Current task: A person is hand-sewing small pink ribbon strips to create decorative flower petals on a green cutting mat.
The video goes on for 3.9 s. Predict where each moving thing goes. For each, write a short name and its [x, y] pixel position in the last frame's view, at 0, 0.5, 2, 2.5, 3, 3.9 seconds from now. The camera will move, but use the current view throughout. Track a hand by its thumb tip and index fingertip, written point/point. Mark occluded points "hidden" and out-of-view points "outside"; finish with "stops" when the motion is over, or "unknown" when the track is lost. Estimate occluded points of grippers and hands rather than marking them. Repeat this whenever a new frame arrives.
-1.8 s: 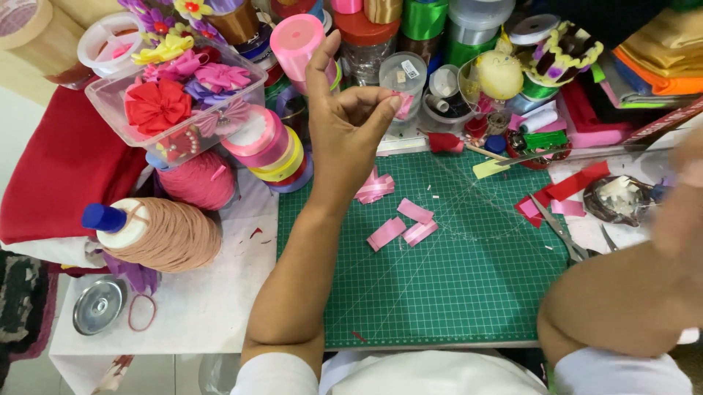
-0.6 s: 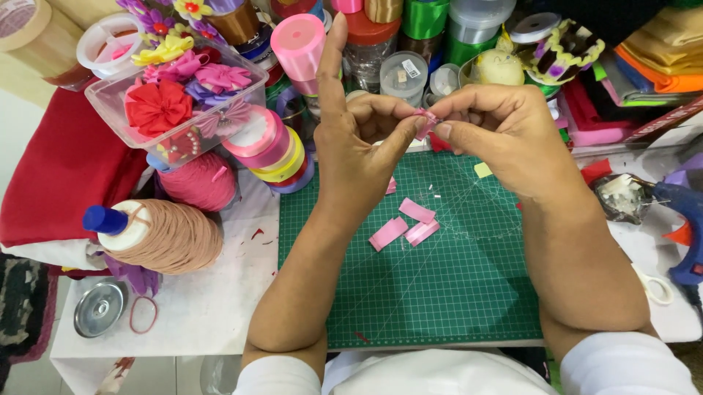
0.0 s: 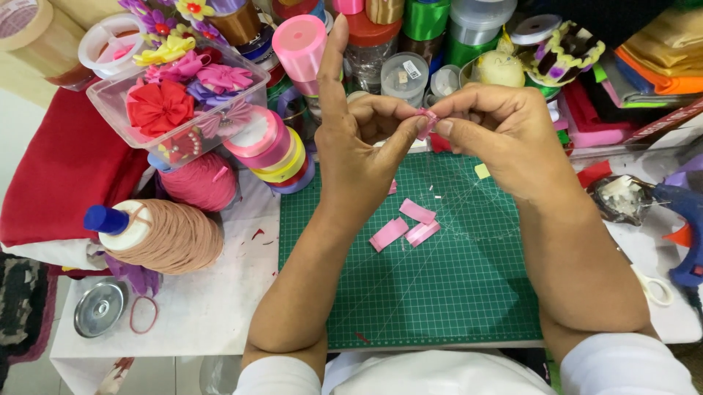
left hand: [432, 116]/[338, 30] [434, 118]/[344, 35] [418, 118]/[360, 37] [422, 117]/[354, 38] [422, 119]/[357, 39] [430, 120]/[362, 39]

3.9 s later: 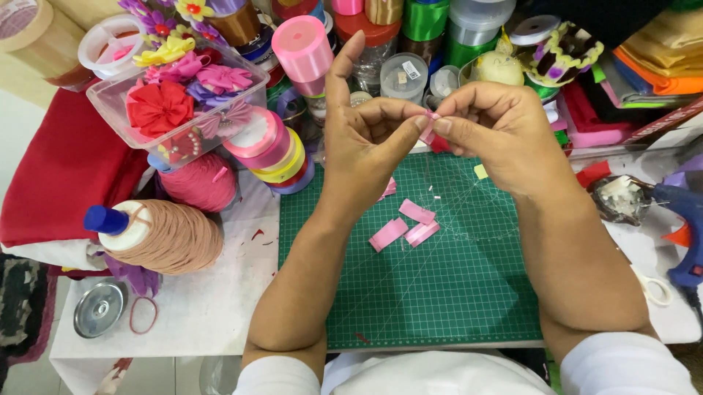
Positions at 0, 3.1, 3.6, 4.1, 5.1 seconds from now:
folded pink ribbon piece: [428, 126] [486, 228] stops
pink ribbon strip: [416, 212] [423, 215] [426, 214] [433, 191] [438, 121]
left hand: [429, 119]/[362, 39] [408, 209]/[414, 207] [412, 221]/[415, 211] [435, 191]/[438, 184] [433, 115]/[409, 75]

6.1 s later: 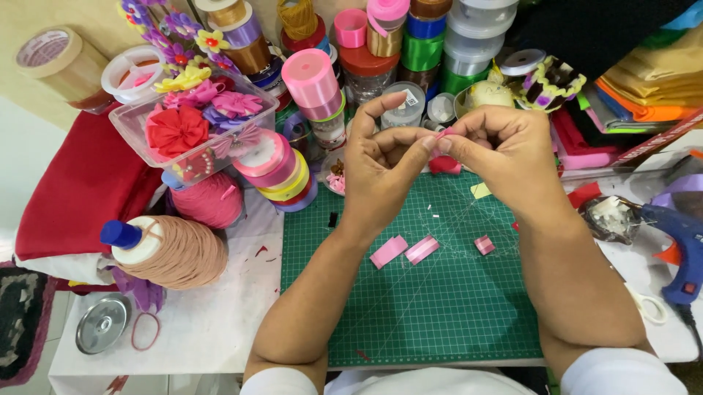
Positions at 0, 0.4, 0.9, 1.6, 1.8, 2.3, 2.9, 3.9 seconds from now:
pink ribbon strip: [443, 137] [440, 149] [442, 155] [430, 144] [425, 144] [427, 151] [429, 158] [432, 161]
sewing needle with thread: hidden hidden hidden [447, 140] [444, 140] [442, 150] stops
left hand: [434, 142]/[404, 95] [436, 143]/[397, 89] [441, 149]/[396, 90] [424, 139]/[367, 80] [420, 138]/[367, 80] [424, 146]/[378, 81] [426, 150]/[386, 83] [430, 153]/[392, 85]
right hand: [437, 140]/[446, 141] [436, 149]/[442, 128] [448, 147]/[445, 142] [467, 126]/[443, 134] [455, 136]/[438, 133] [446, 155]/[431, 143] [445, 157]/[433, 148] [441, 158]/[434, 154]

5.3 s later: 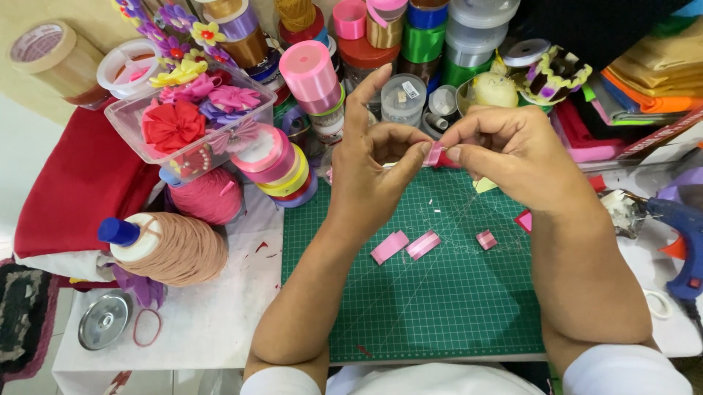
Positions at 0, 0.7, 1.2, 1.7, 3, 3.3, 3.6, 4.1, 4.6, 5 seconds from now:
left hand: [429, 147]/[387, 71] [433, 145]/[394, 76] [429, 149]/[395, 86] [430, 151]/[407, 114] [433, 150]/[402, 91] [433, 148]/[401, 96] [434, 149]/[401, 102] [428, 143]/[395, 92] [432, 151]/[403, 98] [434, 156]/[406, 100]

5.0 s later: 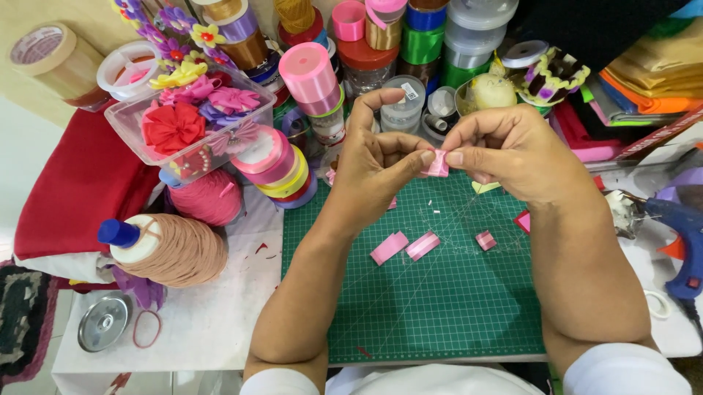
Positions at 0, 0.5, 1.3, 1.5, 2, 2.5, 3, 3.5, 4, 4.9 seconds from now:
pink ribbon strip: [437, 163] [435, 159] [434, 152] [434, 153] [434, 154] [435, 151] [435, 146] [436, 146] [439, 147] [439, 157]
left hand: [433, 156]/[405, 101] [426, 152]/[399, 95] [430, 149]/[390, 89] [430, 149]/[390, 89] [426, 149]/[390, 88] [429, 145]/[403, 93] [431, 142]/[399, 94] [432, 140]/[385, 89] [432, 138]/[390, 87] [432, 147]/[401, 94]
right hand: [447, 160]/[442, 153] [442, 155]/[440, 148] [443, 148]/[440, 144] [443, 149]/[440, 144] [443, 151]/[439, 144] [445, 147]/[431, 132] [432, 144]/[427, 130] [434, 142]/[432, 132] [442, 146]/[437, 135] [450, 155]/[443, 144]

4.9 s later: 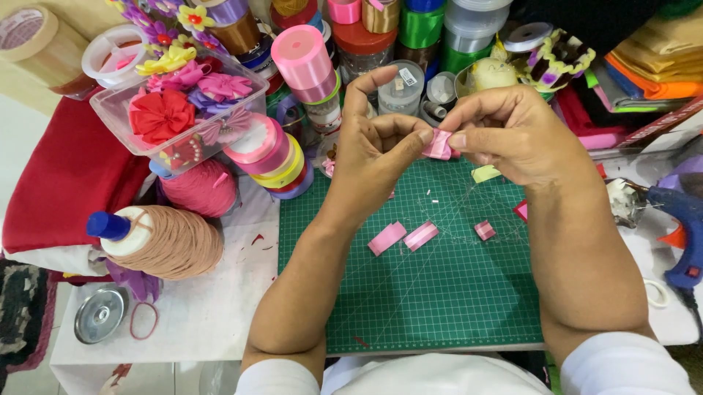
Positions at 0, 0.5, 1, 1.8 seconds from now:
pink ribbon strip: [438, 144] [432, 129] [429, 130] [446, 142]
left hand: [431, 133]/[399, 77] [425, 122]/[387, 76] [423, 122]/[381, 72] [447, 136]/[411, 77]
right hand: [450, 142]/[442, 130] [439, 127]/[437, 119] [440, 142]/[431, 113] [442, 118]/[447, 124]

